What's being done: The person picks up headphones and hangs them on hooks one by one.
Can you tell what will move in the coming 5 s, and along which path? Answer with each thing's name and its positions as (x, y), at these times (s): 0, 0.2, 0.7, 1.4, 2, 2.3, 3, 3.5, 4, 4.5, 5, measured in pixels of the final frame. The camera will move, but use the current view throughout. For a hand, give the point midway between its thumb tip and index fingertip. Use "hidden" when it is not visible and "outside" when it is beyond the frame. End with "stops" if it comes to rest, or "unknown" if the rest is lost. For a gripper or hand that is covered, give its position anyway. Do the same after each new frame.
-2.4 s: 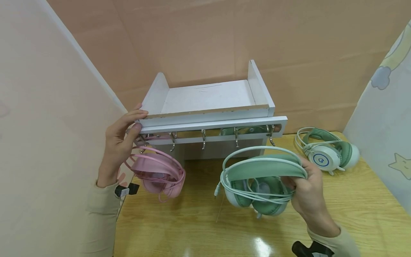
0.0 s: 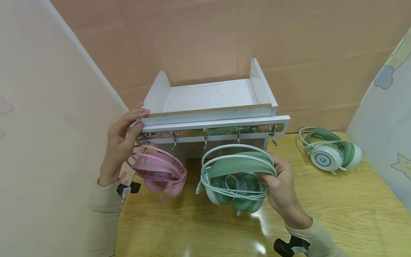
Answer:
mint green headphones: (237, 178) (236, 178) (231, 178) (227, 176) (226, 177) (225, 175) (222, 175) (221, 172) (219, 171) (216, 170) (213, 169)
right hand: (258, 167) (256, 168) (253, 170) (248, 170) (246, 172) (245, 171) (240, 169) (238, 166) (236, 163) (232, 160) (228, 159)

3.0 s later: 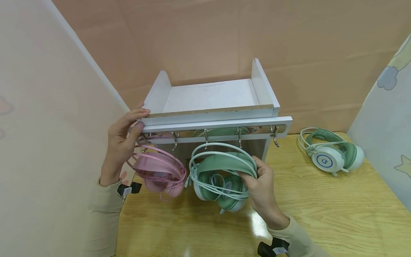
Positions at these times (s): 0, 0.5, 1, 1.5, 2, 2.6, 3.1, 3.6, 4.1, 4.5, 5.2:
mint green headphones: (223, 176) (221, 173) (219, 172) (217, 171) (214, 170) (211, 168) stops
right hand: (241, 170) (239, 167) (237, 164) (233, 161) (229, 160) (223, 158) (224, 157) (230, 156) (242, 161) (259, 166) (284, 162)

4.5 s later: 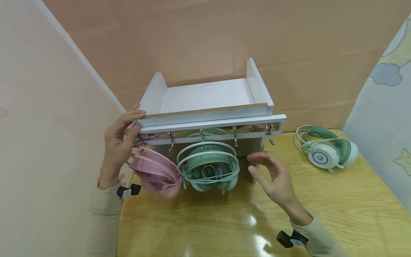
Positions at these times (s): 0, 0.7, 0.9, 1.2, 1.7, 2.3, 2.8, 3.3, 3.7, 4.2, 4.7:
right hand: (255, 164) (280, 160) (289, 157) (298, 153) (307, 141) (307, 131) (311, 125) (317, 120) (321, 119) (330, 117) unknown

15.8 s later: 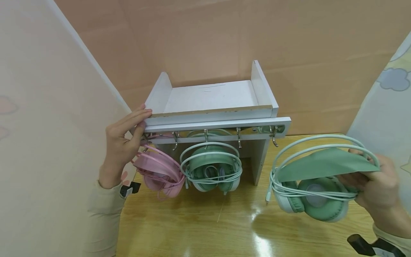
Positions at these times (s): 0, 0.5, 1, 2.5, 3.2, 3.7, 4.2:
mint green headphones: hidden hidden (295, 174) (282, 173) (280, 172) stops

